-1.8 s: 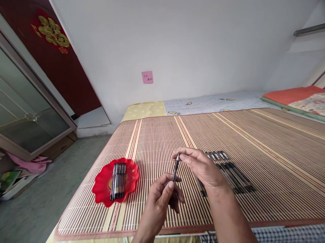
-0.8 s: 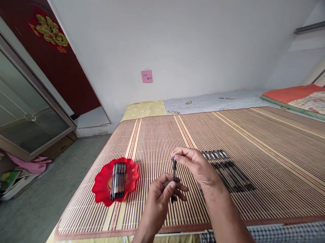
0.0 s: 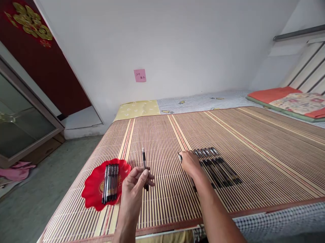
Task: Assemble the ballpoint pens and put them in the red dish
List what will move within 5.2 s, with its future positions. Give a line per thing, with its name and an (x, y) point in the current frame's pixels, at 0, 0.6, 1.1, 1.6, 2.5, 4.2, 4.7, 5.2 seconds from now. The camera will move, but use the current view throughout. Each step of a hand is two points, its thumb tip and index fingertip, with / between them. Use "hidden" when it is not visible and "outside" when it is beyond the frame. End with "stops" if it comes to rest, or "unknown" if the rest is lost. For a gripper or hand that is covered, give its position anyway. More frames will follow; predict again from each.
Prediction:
black ballpoint pen: (145, 169) (145, 170) (147, 170) (150, 170) (158, 170) (160, 174) (154, 175) (96, 182)
clear and black pen cap: (180, 157) (171, 161) (168, 161) (167, 151) (167, 148) (162, 159) (158, 160) (96, 170)
left hand: (148, 170)/(149, 171) (148, 170)/(149, 171) (151, 170)/(152, 170) (154, 171)/(153, 173) (160, 174)/(159, 178) (165, 175)/(162, 183) (158, 176)/(159, 180) (98, 184)/(97, 188)
right hand: (186, 158)/(178, 155) (177, 159)/(171, 156) (170, 165)/(167, 163) (167, 152)/(166, 144) (168, 150)/(167, 142) (162, 154)/(160, 157) (159, 155)/(156, 155) (158, 157)/(157, 157)

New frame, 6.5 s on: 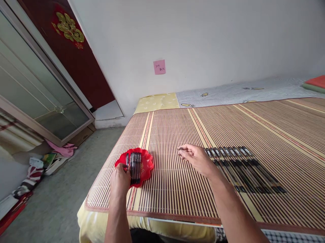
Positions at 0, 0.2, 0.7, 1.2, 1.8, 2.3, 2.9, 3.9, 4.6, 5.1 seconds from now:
clear and black pen barrel: hidden hidden hidden hidden hidden (217, 173) (217, 173) (217, 173) (217, 173) (179, 172)
left hand: (127, 169)/(126, 167) (128, 168)/(128, 166) (127, 169)/(129, 167) (128, 169)/(129, 165) (125, 165)/(125, 162) (142, 157)/(140, 154) (146, 157)/(145, 154) (152, 159)/(151, 156) (182, 171)/(180, 174) (177, 176)/(177, 177)
right hand: (179, 152)/(177, 152) (179, 152)/(176, 152) (178, 152)/(176, 152) (179, 152)/(176, 153) (184, 148)/(181, 147) (243, 129)/(236, 129) (211, 156)/(210, 160) (209, 165)/(211, 167) (194, 167)/(195, 167) (187, 162)/(188, 161)

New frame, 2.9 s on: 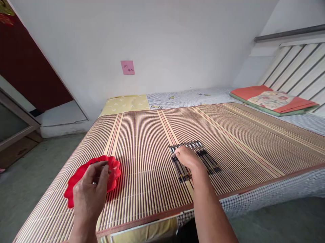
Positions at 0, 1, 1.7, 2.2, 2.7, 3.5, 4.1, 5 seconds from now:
clear and black pen barrel: (177, 169) (177, 169) (177, 169) (147, 175) (141, 166) (138, 166) (145, 167) (147, 167)
pen refill with metal tip: hidden hidden (161, 166) (158, 168) (152, 161) (150, 158) (168, 140) (170, 141)
left hand: (107, 168)/(106, 164) (114, 168)/(114, 165) (149, 174)/(148, 177) (145, 180)/(145, 181) (145, 168)/(142, 175) (148, 169)/(145, 177) (145, 167)/(155, 175) (147, 168)/(154, 173)
right hand: (174, 154)/(174, 157) (174, 162)/(174, 164) (162, 167)/(162, 167) (155, 164)/(155, 163) (151, 152)/(153, 151) (151, 148)/(148, 150) (179, 130)/(177, 131) (181, 131)/(178, 131)

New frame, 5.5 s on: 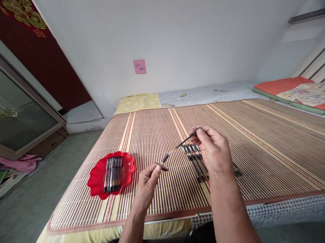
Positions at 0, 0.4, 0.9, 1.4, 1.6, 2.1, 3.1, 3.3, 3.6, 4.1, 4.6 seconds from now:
clear and black pen barrel: (162, 166) (163, 167) (160, 169) (162, 169) (165, 169) (167, 169) (167, 171) (167, 170) (168, 171) (168, 171) (165, 169)
pen refill with metal tip: (184, 142) (183, 144) (165, 149) hidden hidden hidden hidden hidden hidden hidden hidden
right hand: (196, 130)/(193, 130) (192, 132)/(189, 131) (169, 149)/(163, 148) (161, 155)/(159, 157) (167, 144)/(160, 146) (170, 143)/(165, 147) (169, 148)/(169, 151) (172, 144)/(166, 147) (168, 148)/(169, 151) (168, 149)/(168, 152) (167, 147)/(166, 150)

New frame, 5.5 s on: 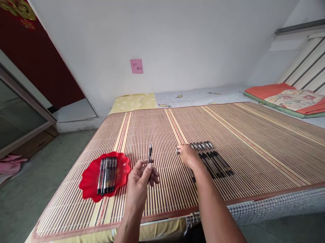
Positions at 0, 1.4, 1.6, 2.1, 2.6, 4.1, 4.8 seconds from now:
clear and black pen barrel: (150, 165) (148, 164) (151, 164) (154, 165) (155, 165) (112, 168) (101, 173)
clear and black pen cap: (179, 151) (155, 155) (167, 139) (161, 148) (158, 150) (113, 154) (102, 162)
left hand: (152, 163)/(151, 164) (151, 162)/(151, 166) (152, 163)/(154, 166) (156, 165)/(156, 166) (155, 166)/(155, 167) (111, 168)/(111, 168) (100, 174)/(100, 174)
right hand: (181, 150)/(175, 148) (154, 157)/(155, 154) (166, 139)/(165, 137) (160, 148)/(158, 145) (157, 153)/(158, 152) (159, 150)/(158, 148) (155, 156)/(154, 155)

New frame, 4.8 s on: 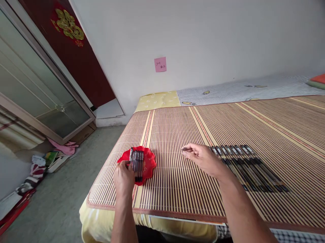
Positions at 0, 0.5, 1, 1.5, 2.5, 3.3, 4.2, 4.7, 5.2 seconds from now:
clear and black pen barrel: hidden hidden hidden hidden (225, 172) (225, 172) (225, 172) (186, 172) (180, 158)
pen refill with metal tip: hidden hidden hidden hidden hidden (219, 173) (198, 175) (188, 171) (185, 161)
left hand: (130, 163)/(130, 163) (132, 163)/(131, 162) (131, 163)/(131, 162) (132, 163)/(132, 162) (144, 152)/(142, 156) unknown
right hand: (182, 153)/(180, 152) (181, 154)/(180, 153) (181, 154)/(179, 154) (182, 155)/(180, 154) (219, 156)/(218, 159) (214, 159)/(211, 159) (192, 168)/(190, 165) (184, 165)/(184, 163) (183, 149)/(185, 147)

